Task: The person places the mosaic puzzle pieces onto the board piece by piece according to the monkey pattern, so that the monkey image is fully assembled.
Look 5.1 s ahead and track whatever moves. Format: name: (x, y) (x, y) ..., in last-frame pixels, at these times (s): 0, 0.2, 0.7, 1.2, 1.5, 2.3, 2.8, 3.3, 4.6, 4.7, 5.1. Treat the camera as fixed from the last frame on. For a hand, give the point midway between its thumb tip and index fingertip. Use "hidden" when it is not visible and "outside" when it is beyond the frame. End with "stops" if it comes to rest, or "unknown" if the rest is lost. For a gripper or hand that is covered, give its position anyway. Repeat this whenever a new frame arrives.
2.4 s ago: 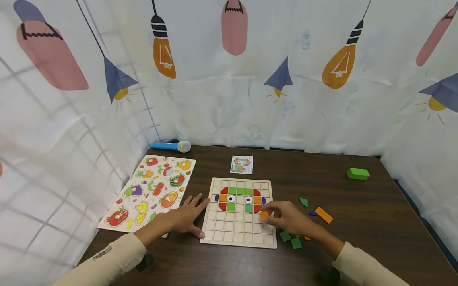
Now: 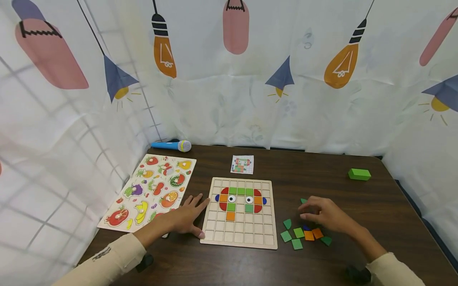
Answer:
orange square tile: (328, 219) (328, 219) (328, 219) (328, 219) (314, 213) (260, 214) (246, 216) (238, 217) stops
right hand: (295, 217) (314, 217) (323, 220) (321, 220) (306, 217) (251, 220) (237, 220) (232, 221) (230, 219) (230, 219) (245, 215)

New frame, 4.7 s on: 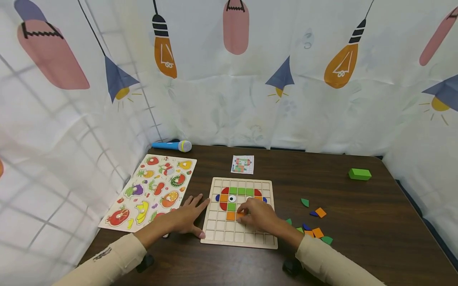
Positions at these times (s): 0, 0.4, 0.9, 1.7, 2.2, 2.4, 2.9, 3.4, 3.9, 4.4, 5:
orange square tile: (321, 212) (321, 212) (321, 212) (321, 212) (303, 208) (282, 211) (244, 225) (241, 226) stops
right hand: (230, 219) (245, 215) (290, 221) (314, 215) (292, 211) (271, 216) (236, 229) (233, 231) (233, 231) (247, 229) (305, 235)

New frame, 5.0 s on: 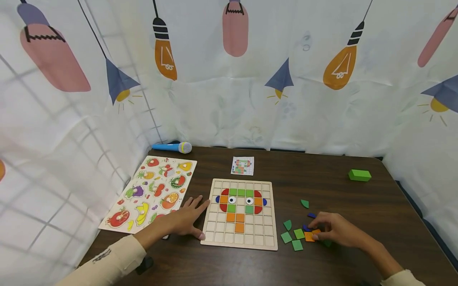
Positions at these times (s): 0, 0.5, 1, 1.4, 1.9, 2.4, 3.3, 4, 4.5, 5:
orange square tile: (317, 233) (318, 233) (319, 231) (307, 223) (272, 227) (243, 238) (239, 239) stops
right hand: (305, 236) (309, 235) (309, 234) (295, 226) (260, 232) (234, 243) (233, 242) (246, 234) (274, 232) (276, 242)

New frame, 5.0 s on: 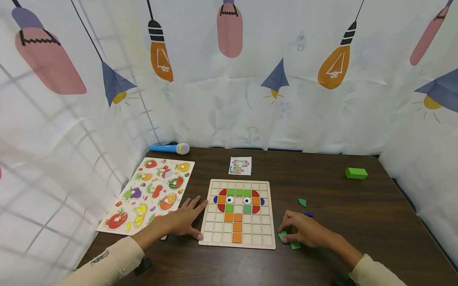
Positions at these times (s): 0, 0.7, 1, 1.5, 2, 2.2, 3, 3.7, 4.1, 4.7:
green square tile: (283, 235) (280, 230) (270, 224) (244, 223) (230, 227) stops
right hand: (274, 241) (268, 236) (257, 230) (233, 228) (221, 232) (220, 232) (221, 231) (251, 227) (279, 240) (287, 249)

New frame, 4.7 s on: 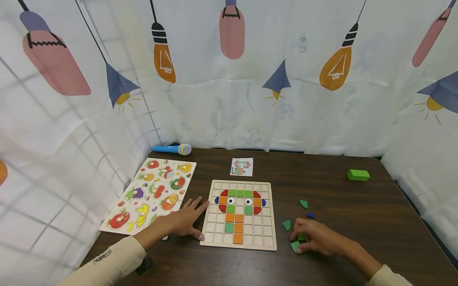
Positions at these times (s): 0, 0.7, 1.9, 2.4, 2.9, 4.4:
right hand: (288, 251) (286, 252) (303, 238) (302, 240) (302, 241) (282, 248)

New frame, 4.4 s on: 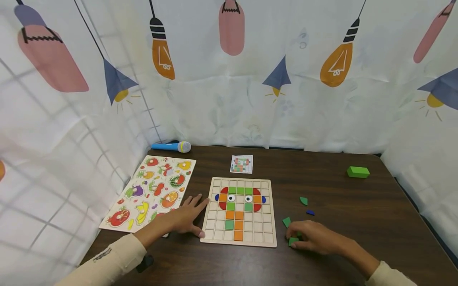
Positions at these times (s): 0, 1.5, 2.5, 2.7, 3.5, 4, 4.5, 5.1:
green square tile: (293, 241) (228, 236) stops
green quarter-circle tile: (287, 222) (287, 222) (287, 222) (287, 221) (289, 221) (279, 218) (249, 226) (247, 225)
right hand: (282, 245) (220, 240) (278, 223) (279, 225) (281, 228) (267, 224) (240, 229) (241, 230)

